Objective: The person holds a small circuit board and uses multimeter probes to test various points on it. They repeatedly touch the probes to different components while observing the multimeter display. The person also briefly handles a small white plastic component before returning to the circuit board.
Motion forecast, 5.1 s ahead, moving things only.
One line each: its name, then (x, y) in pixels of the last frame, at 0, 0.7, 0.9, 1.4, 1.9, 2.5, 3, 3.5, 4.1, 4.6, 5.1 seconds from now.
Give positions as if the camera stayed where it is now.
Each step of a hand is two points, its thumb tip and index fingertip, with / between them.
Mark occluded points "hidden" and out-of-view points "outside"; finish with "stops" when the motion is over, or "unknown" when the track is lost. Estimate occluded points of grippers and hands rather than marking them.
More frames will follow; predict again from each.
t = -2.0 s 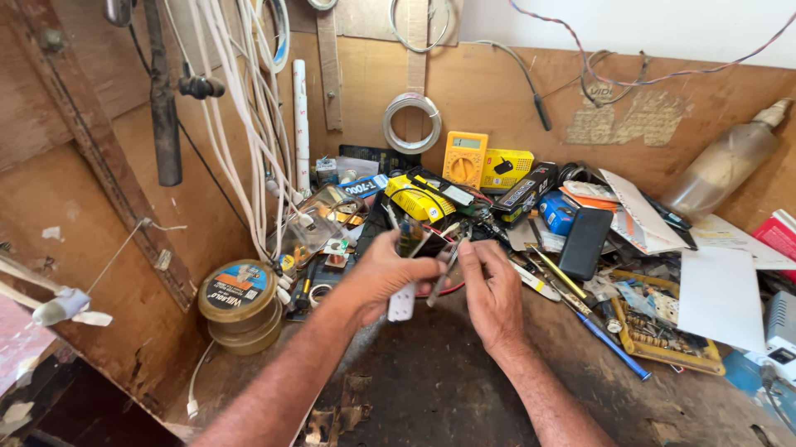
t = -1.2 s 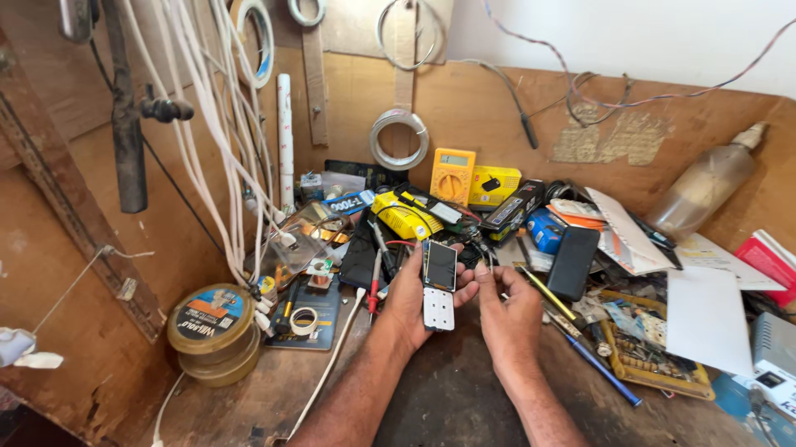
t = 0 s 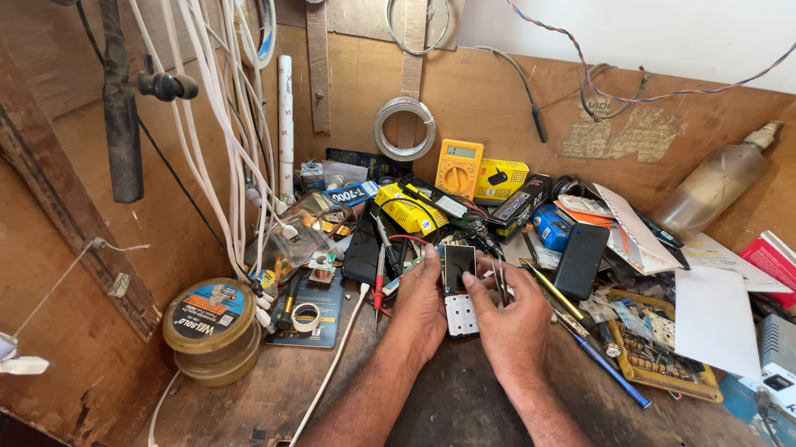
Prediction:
phone circuit board with screen and white keypad: (459, 292) (461, 292) (463, 291) (463, 293) (465, 294) (465, 294) (466, 293) (462, 289) (470, 269) (457, 260) (453, 266)
left hand: (426, 246)/(462, 251) (429, 247)/(466, 252) (430, 247)/(465, 254) (435, 247)/(461, 245) (437, 246)/(466, 242) (438, 246)/(466, 241) (448, 246)/(470, 246) (452, 253)/(462, 240) (482, 261)/(475, 242) (434, 238)/(444, 220) (440, 248)/(430, 229)
right hand: (469, 280)/(480, 260) (466, 281)/(478, 266) (470, 273)/(479, 264) (475, 270)/(482, 269) (480, 270)/(482, 271) (480, 269)/(484, 271) (480, 269)/(484, 272) (483, 266)/(479, 275) (484, 273)/(489, 273) (533, 261)/(507, 261) (473, 278)/(472, 269)

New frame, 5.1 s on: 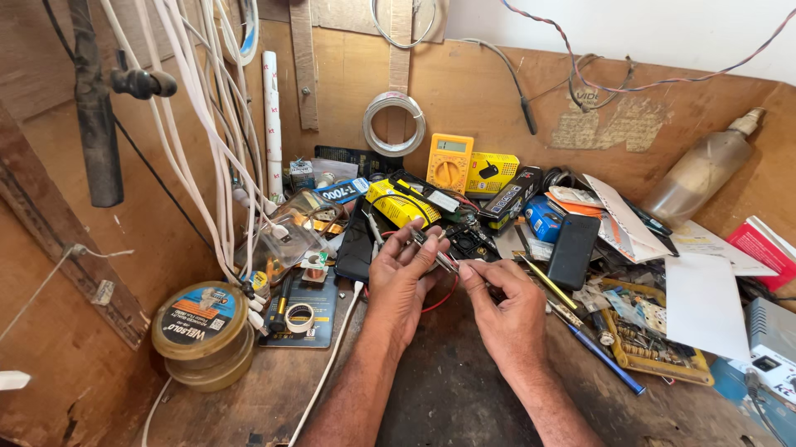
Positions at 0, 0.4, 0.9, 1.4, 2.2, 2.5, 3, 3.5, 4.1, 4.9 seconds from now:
phone circuit board with screen and white keypad: (444, 260) (443, 259) (445, 260) (444, 261) (446, 261) (446, 262) (444, 261) (446, 258) (463, 265) (449, 256)
metal tweezers: (493, 291) (492, 292) (492, 291) (490, 292) (492, 291) (491, 292) (499, 290) (508, 288) (525, 249) (503, 290)
left hand: (431, 241)/(419, 223) (421, 235)/(420, 224) (430, 244)/(427, 222) (435, 246)/(428, 224) (437, 247)/(430, 226) (437, 247)/(431, 224) (436, 246)/(428, 225) (428, 241)/(424, 220) (422, 239)/(447, 223) (441, 250)/(430, 224)
right hand: (464, 271)/(463, 262) (463, 272)/(463, 265) (462, 272)/(462, 266) (459, 274)/(461, 268) (461, 272)/(466, 266) (460, 273)/(464, 270) (455, 274)/(464, 268) (481, 263)/(482, 266) (515, 250)/(493, 265) (474, 267)/(469, 266)

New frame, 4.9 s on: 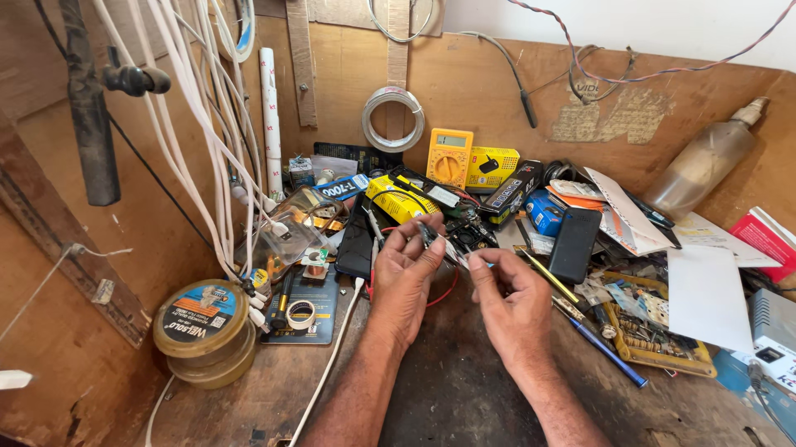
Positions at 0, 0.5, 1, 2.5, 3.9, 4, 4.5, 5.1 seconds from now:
phone circuit board with screen and white keypad: (448, 250) (450, 248) (454, 248) (471, 246) (474, 272) (473, 271) (446, 250) (447, 256)
metal tweezers: (502, 283) (497, 285) (496, 285) (520, 283) (528, 268) (519, 268) (497, 276) (489, 284)
left hand: (440, 244)/(428, 218) (449, 250)/(432, 218) (458, 258)/(440, 220) (449, 251)/(445, 220) (461, 269)/(479, 258) (462, 269)/(479, 256) (443, 247)/(441, 231) (433, 235)/(433, 229)
right hand: (473, 261)/(469, 260) (469, 264)/(468, 268) (469, 264)/(470, 272) (491, 255)/(490, 256) (491, 262)/(496, 242) (478, 262)/(489, 240) (450, 282)/(469, 260) (458, 282)/(468, 259)

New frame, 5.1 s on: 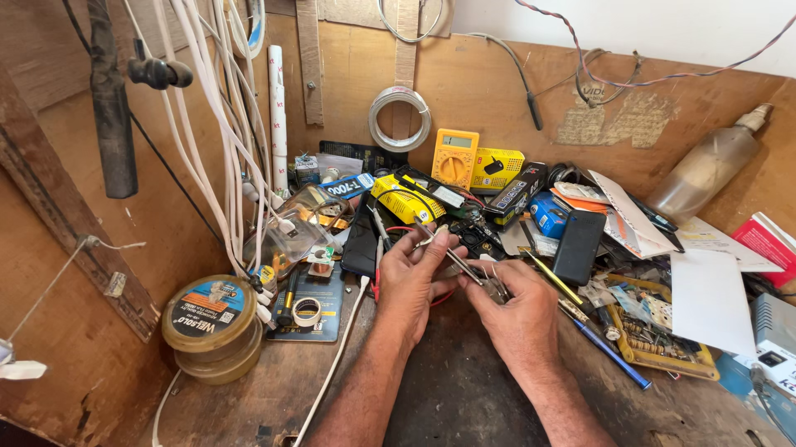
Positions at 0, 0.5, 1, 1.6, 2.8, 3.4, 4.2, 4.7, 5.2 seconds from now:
metal tweezers: (496, 286) (506, 289) (502, 289) (497, 291) (501, 266) (501, 272) (488, 272) (488, 277) (482, 273)
left hand: (440, 236)/(439, 229) (439, 239)/(430, 225) (441, 242)/(429, 225) (441, 239)/(438, 231) (433, 237)/(428, 218) (436, 237)/(426, 220) (436, 238)/(423, 220) (424, 230)/(429, 224) (424, 233)/(428, 222)
right hand: (465, 282)/(475, 260) (475, 273)/(471, 257) (471, 281)/(473, 278) (471, 282)/(473, 277) (487, 267)/(480, 247) (496, 256)/(481, 257) (466, 265)/(462, 253) (465, 272)/(461, 255) (458, 266)/(454, 252)

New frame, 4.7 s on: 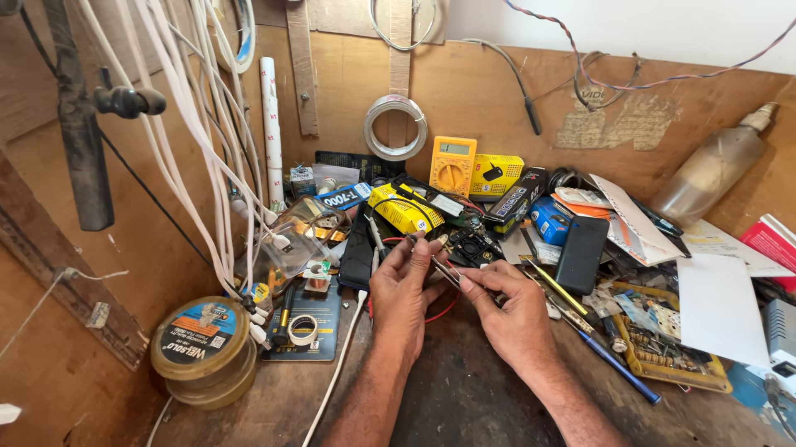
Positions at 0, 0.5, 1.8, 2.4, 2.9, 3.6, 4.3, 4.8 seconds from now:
metal tweezers: (488, 291) (481, 287) (465, 288) (444, 263) (448, 268) (472, 286) (443, 271) (453, 272)
right hand: (463, 286)/(459, 268) (456, 281)/(451, 266) (449, 280)/(451, 272) (449, 285)/(447, 268) (451, 277)/(450, 262) (451, 279)/(452, 267) (446, 285)/(448, 271) (454, 278)/(455, 267)

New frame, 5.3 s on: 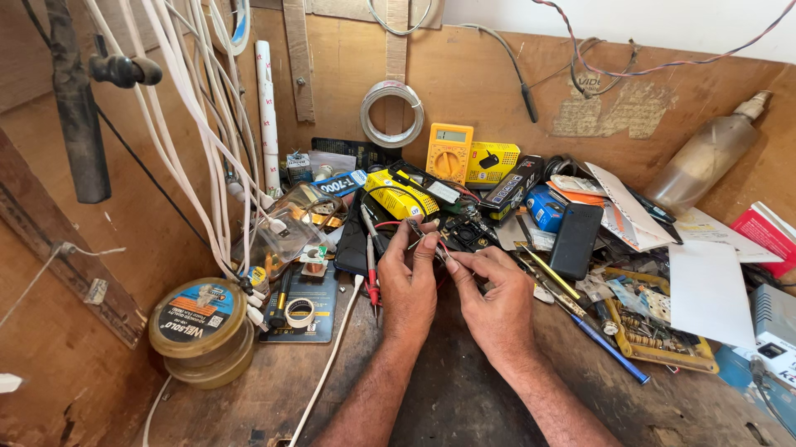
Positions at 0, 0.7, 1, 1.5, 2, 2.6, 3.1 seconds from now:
metal tweezers: (464, 268) (445, 251) (445, 251) (445, 251) (452, 255) (476, 264) (481, 268)
left hand: (431, 233)/(423, 218) (429, 229)/(429, 228) (427, 227)/(431, 226) (429, 226)/(430, 226) (430, 228)/(429, 232) (433, 229)/(431, 219) (447, 238)/(424, 211)

